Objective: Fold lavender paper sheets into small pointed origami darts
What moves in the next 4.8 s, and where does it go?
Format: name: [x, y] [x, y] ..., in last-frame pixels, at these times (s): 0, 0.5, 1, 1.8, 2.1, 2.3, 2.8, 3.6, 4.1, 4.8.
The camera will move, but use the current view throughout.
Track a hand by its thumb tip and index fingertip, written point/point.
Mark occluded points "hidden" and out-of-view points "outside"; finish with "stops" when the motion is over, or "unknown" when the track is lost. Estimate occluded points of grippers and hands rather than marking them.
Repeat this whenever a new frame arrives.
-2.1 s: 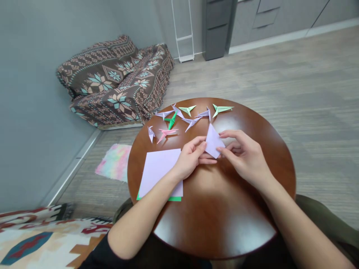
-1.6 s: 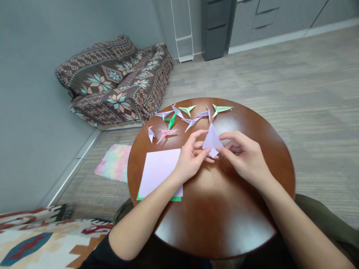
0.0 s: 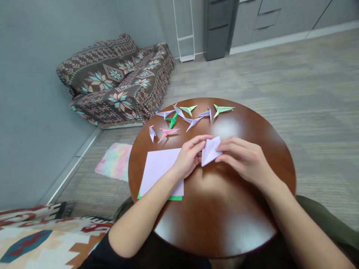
left hand: [209, 143]/[213, 139] [211, 154]/[215, 143] [217, 150]/[211, 148] [218, 152]/[211, 157] [215, 147]/[208, 152] [215, 149]/[209, 151] [217, 153]/[209, 155] [208, 144]/[209, 139] [218, 153]/[214, 155] [220, 153]/[215, 156]
right hand: [217, 156]/[216, 155] [218, 155]/[214, 157] [223, 147]/[224, 150] [216, 154]/[221, 160] [216, 150]/[219, 155] [215, 152]/[216, 154] [218, 151]/[225, 156] [223, 147]/[215, 144] [215, 153]/[217, 151] [217, 155]/[220, 159]

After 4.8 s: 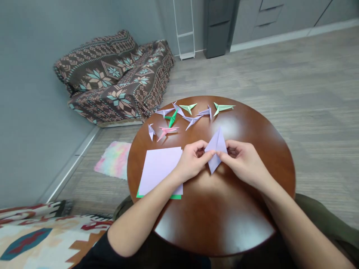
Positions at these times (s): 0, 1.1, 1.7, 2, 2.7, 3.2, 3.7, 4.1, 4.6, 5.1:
partly folded lavender origami paper: [216, 149] [214, 151] [216, 145] [215, 144] [218, 143] [215, 149] [211, 143] [209, 146] [215, 146] [215, 148]
left hand: [219, 151]/[215, 154] [215, 149]/[210, 149] [215, 147]/[208, 147] [211, 143]/[211, 149] [208, 142]/[210, 134] [215, 147]/[218, 151] [213, 148]/[216, 145] [208, 142]/[214, 141] [220, 152]/[217, 148] [222, 152]/[215, 150]
right hand: [217, 154]/[220, 158] [211, 157]/[215, 160] [218, 150]/[219, 155] [218, 149]/[221, 155] [227, 145]/[225, 148] [222, 145]/[221, 153] [220, 148]/[216, 151] [217, 152]/[215, 153] [217, 148]/[217, 152] [217, 150]/[220, 154]

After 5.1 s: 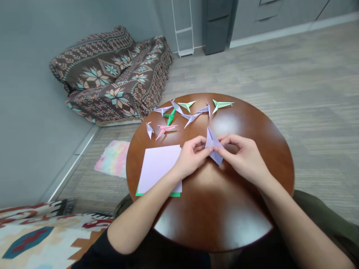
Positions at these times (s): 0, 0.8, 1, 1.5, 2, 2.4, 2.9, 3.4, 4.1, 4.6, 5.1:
partly folded lavender origami paper: [214, 146] [214, 144] [215, 145] [214, 149] [217, 156] [214, 158] [213, 161] [213, 150] [211, 150] [212, 150] [198, 139]
left hand: [220, 149]/[214, 147] [218, 148]/[211, 141] [217, 147]/[213, 142] [221, 152]/[214, 149] [225, 157]/[212, 159] [221, 156]/[211, 157] [223, 158]/[209, 160] [219, 149]/[212, 146] [212, 142]/[207, 145] [213, 146]/[210, 145] [192, 130]/[190, 132]
right hand: [215, 148]/[218, 151] [216, 146]/[221, 142] [214, 147]/[220, 135] [215, 149]/[217, 151] [216, 148]/[219, 151] [219, 143]/[221, 144] [218, 146]/[222, 149] [212, 151]/[214, 151] [214, 149]/[213, 154] [212, 154]/[217, 159] [214, 152]/[219, 159]

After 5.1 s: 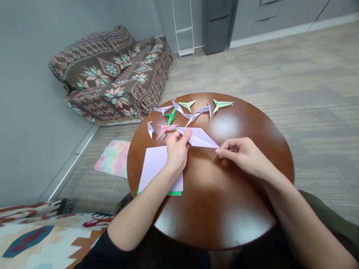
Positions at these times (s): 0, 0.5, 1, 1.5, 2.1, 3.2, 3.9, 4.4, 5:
partly folded lavender origami paper: [199, 138] [208, 154] [214, 155] [210, 150] [218, 147] [213, 150] [222, 146] [212, 147] [213, 146]
left hand: [193, 129]/[191, 131] [216, 144]/[208, 147] [219, 148]/[216, 151] [213, 142]/[209, 146] [211, 146]/[209, 148] [218, 153]/[215, 152] [206, 148]/[206, 150] [216, 145]/[208, 151] [211, 141]/[202, 142]
right hand: [215, 151]/[220, 158] [212, 150]/[213, 156] [213, 151]/[217, 155] [216, 145]/[216, 149] [219, 144]/[221, 147] [217, 153]/[218, 157] [224, 149]/[225, 152] [223, 151]/[224, 153] [216, 147]/[220, 150]

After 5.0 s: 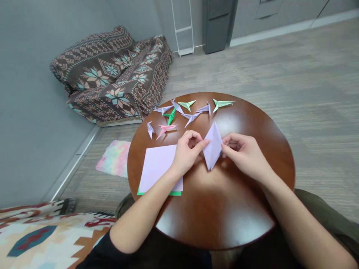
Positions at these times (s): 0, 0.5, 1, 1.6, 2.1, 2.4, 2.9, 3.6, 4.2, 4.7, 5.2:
partly folded lavender origami paper: [213, 146] [215, 141] [216, 148] [216, 150] [217, 151] [218, 161] [210, 145] [206, 136] [213, 142] [215, 143] [215, 146]
left hand: [210, 141]/[201, 142] [224, 159]/[214, 137] [215, 146]/[218, 144] [216, 149]/[212, 146] [212, 146]/[215, 148] [222, 157]/[220, 151] [214, 147]/[214, 140] [201, 135]/[200, 132] [211, 141]/[205, 144] [214, 149]/[210, 143] [217, 151]/[216, 149]
right hand: [216, 147]/[220, 150] [215, 146]/[219, 148] [223, 142]/[224, 136] [219, 148]/[224, 148] [223, 147]/[223, 148] [221, 155]/[219, 156] [219, 148]/[217, 147] [213, 150]/[210, 129] [218, 148]/[215, 146] [216, 151]/[213, 150] [215, 149]/[219, 152]

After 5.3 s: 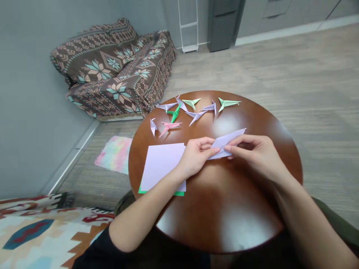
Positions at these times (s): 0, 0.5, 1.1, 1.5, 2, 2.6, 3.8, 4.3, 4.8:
partly folded lavender origami paper: [224, 145] [229, 137] [228, 139] [223, 139] [224, 149] [222, 152] [223, 161] [224, 172] [227, 160]
left hand: [226, 150]/[222, 146] [223, 146]/[217, 144] [227, 145]/[214, 147] [219, 144]/[206, 139] [223, 150]/[210, 137] [224, 149]/[218, 145] [227, 149]/[221, 154] [234, 157]/[222, 165] [230, 150]/[222, 154]
right hand: [224, 148]/[228, 151] [228, 140]/[234, 142] [228, 141]/[233, 144] [234, 139]/[248, 136] [229, 146]/[231, 146] [217, 157]/[215, 145] [224, 148]/[228, 142] [226, 149]/[227, 153] [224, 147]/[226, 150]

